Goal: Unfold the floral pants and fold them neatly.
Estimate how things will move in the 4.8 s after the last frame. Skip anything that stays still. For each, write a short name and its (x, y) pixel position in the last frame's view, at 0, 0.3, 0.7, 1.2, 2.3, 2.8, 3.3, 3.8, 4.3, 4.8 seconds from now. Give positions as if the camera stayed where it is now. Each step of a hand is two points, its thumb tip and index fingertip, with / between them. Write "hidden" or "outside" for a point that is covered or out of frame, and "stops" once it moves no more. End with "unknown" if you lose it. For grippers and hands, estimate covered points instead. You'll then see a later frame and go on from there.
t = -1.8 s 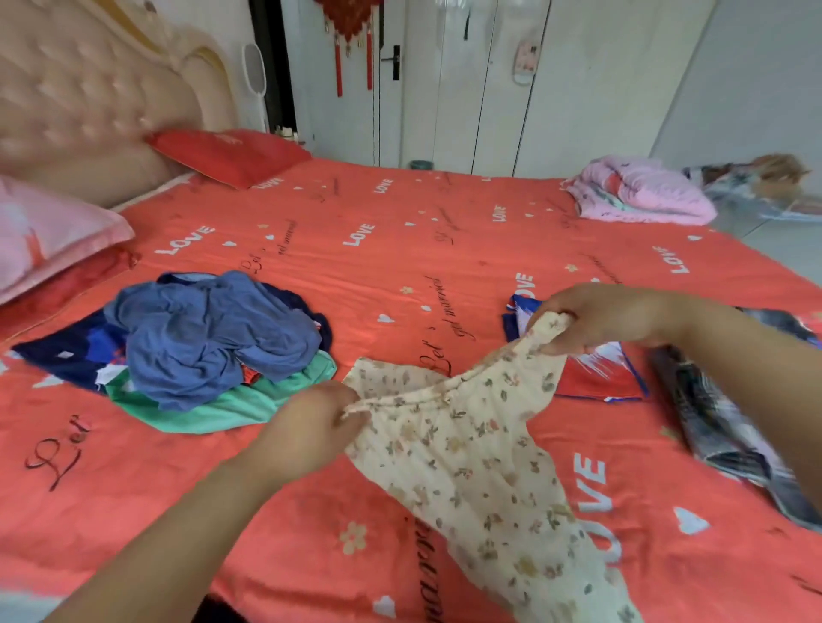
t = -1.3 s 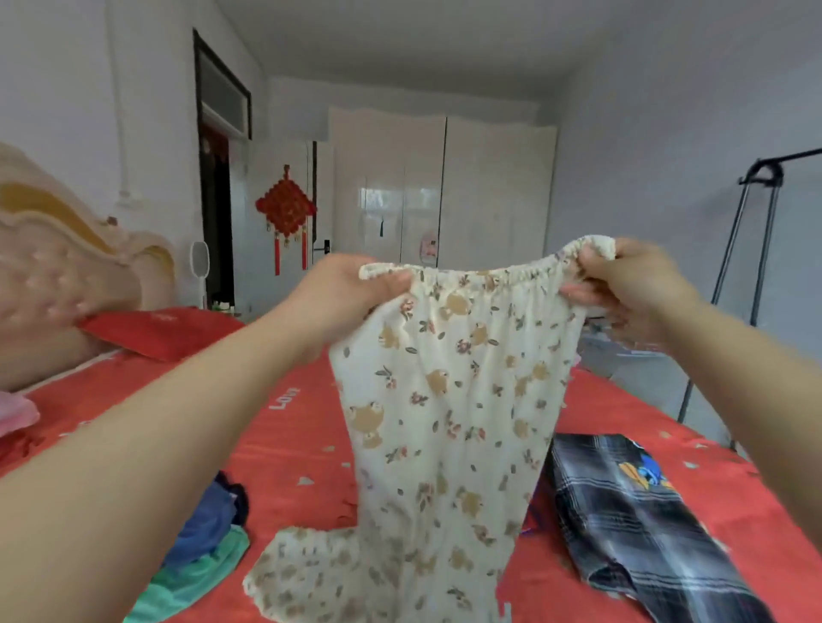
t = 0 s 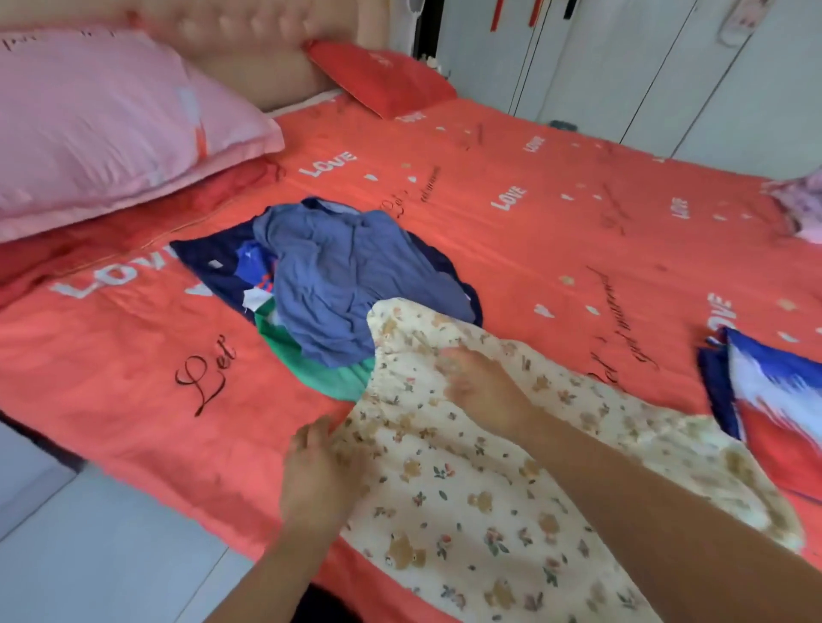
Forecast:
cream floral pants: (514, 488) (542, 495) (530, 492) (606, 530) (644, 543) (746, 579) (712, 572) outside (686, 594) (670, 556)
left hand: (355, 454)/(339, 424) (515, 471)/(511, 426) outside/(770, 602) outside/(731, 595) outside/(821, 620) outside outside outside outside (671, 531)/(679, 493)
right hand: (445, 382)/(439, 346) (660, 482)/(645, 451) outside outside outside outside outside outside outside (774, 497)/(771, 506)

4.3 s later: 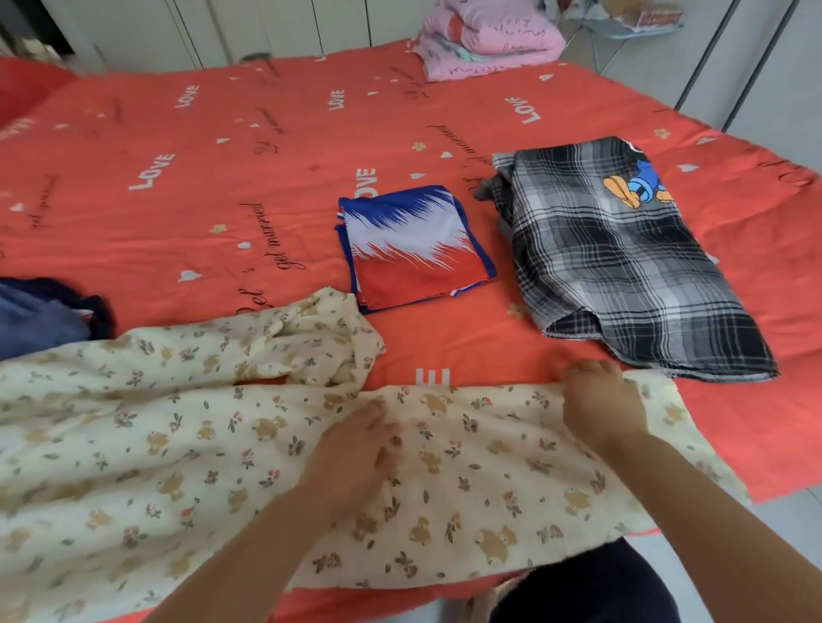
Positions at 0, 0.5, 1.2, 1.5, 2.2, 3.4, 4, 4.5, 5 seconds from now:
cream floral pants: (283, 450) (284, 425) (268, 464) (307, 449) (252, 431) (322, 445) (306, 475) (241, 497) (192, 502)
left hand: (398, 438)/(403, 405) (277, 405)/(280, 369) (239, 417)/(251, 406) (279, 353)/(286, 326) (219, 314)/(223, 285) (347, 494)/(359, 453) (106, 621)/(136, 568) (25, 605)/(34, 573) outside
right hand: (578, 391)/(555, 366) (348, 321)/(352, 328) (452, 389)/(435, 383) (425, 364)/(447, 322) (595, 273)/(605, 241) (665, 433)/(686, 402) (222, 555)/(205, 495) outside/(127, 549) (90, 592)/(89, 589)

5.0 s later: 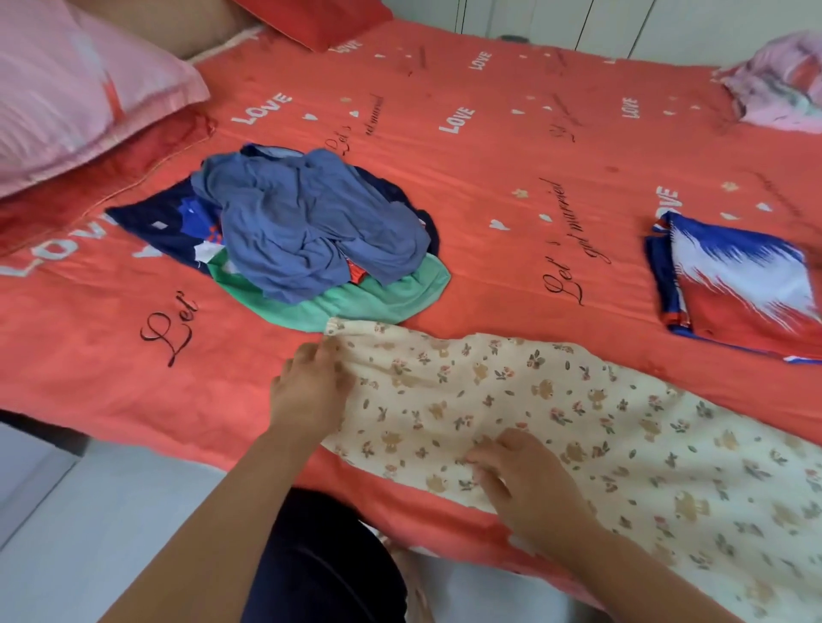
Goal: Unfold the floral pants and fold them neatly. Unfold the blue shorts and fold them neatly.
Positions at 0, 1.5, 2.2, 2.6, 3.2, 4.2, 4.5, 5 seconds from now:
cream floral pants: (578, 437) outside outside outside outside (687, 418) outside (768, 282)
left hand: (347, 371)/(330, 337) (660, 447)/(641, 403) outside outside outside/(789, 402) (610, 377)/(587, 320) (752, 234)/(741, 171) (734, 318)/(719, 276)
right hand: (475, 459)/(460, 454) outside outside outside outside (704, 393)/(691, 346) outside (762, 311)/(763, 291)

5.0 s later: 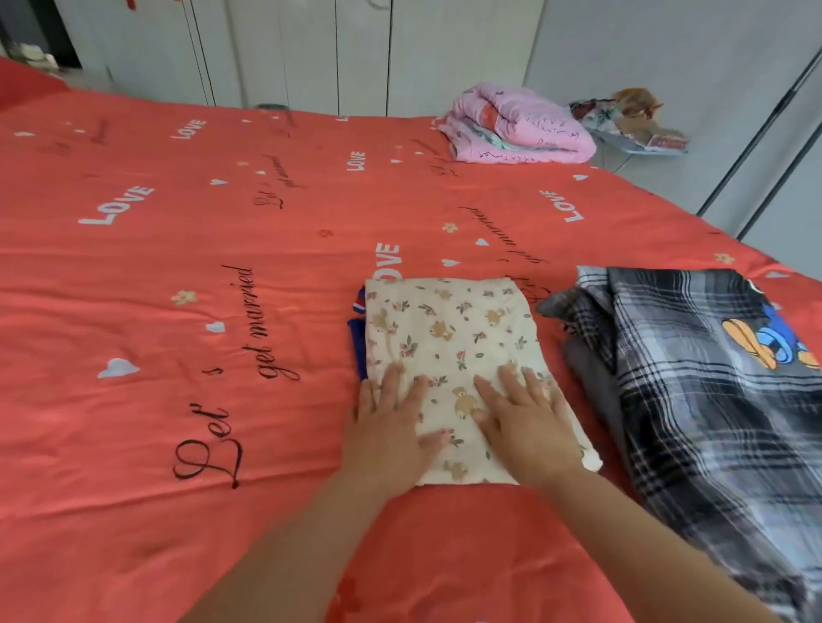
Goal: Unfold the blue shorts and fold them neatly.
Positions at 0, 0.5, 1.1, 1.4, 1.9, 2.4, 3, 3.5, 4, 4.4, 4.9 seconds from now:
plain blue shorts: outside outside outside outside outside outside outside outside (289, 486) (241, 451) (196, 446)
left hand: (448, 425)/(422, 366) (203, 494)/(188, 409) outside outside unknown
right hand: (476, 402)/(476, 367) (239, 480)/(257, 404) outside outside outside outside (52, 531)/(37, 473) outside unknown

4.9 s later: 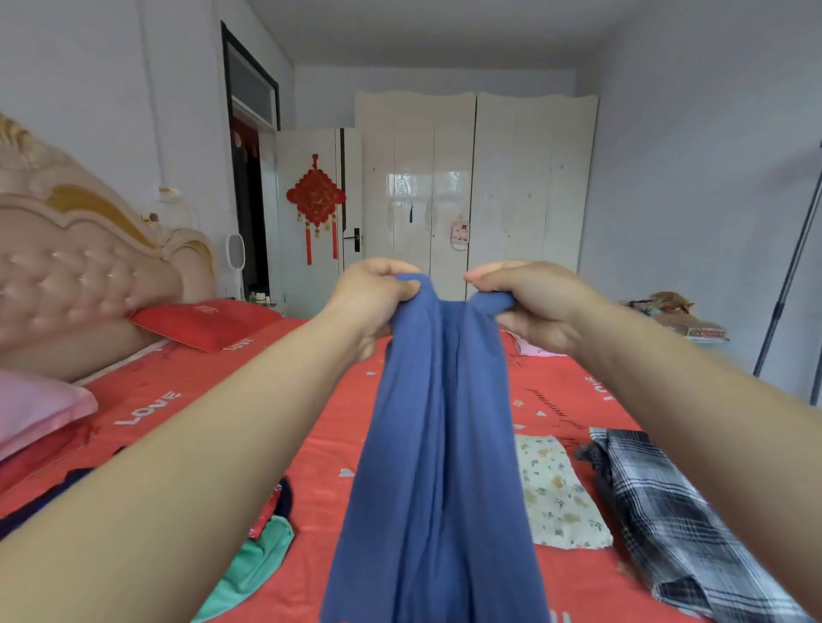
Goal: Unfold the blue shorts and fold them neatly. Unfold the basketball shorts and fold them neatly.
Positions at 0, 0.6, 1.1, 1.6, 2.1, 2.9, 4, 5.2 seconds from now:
plain blue shorts: (443, 462) (420, 464) (413, 451) (400, 390) outside (417, 613) (540, 483) (532, 476)
left hand: (413, 288)/(422, 278) (413, 321)/(421, 298) (354, 315)/(358, 297) (339, 372)/(348, 346) outside (372, 576)/(353, 534) (510, 460)/(496, 445) (246, 553)/(245, 519)
right hand: (471, 282)/(469, 274) (440, 377)/(424, 336) (421, 320)/(421, 308) (430, 374)/(429, 359) outside (436, 562)/(448, 532) (565, 456)/(569, 440) (283, 536)/(287, 508)

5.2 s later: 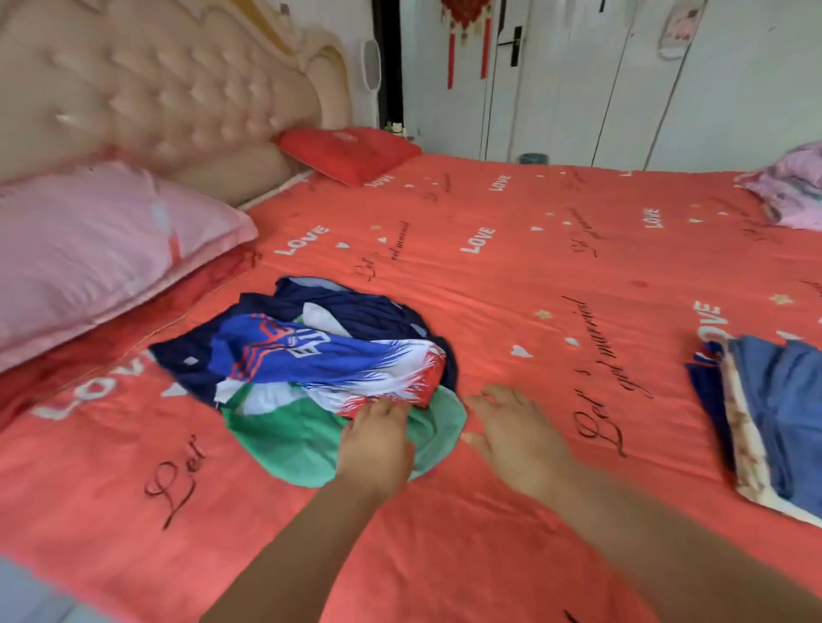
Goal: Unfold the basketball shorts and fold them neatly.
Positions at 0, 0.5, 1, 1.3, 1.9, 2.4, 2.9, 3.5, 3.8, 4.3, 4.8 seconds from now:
blue, white and red basketball shorts: (327, 364) (315, 358) (375, 380) (636, 525) (603, 568) (761, 588) hidden outside outside outside outside
left hand: (412, 434)/(408, 393) (340, 409)/(331, 371) (408, 414)/(392, 345) (533, 497)/(530, 431) outside (645, 501)/(653, 540) unknown
right hand: (459, 430)/(461, 393) (384, 391)/(375, 351) (466, 380)/(455, 378) (773, 486)/(762, 490) outside outside unknown

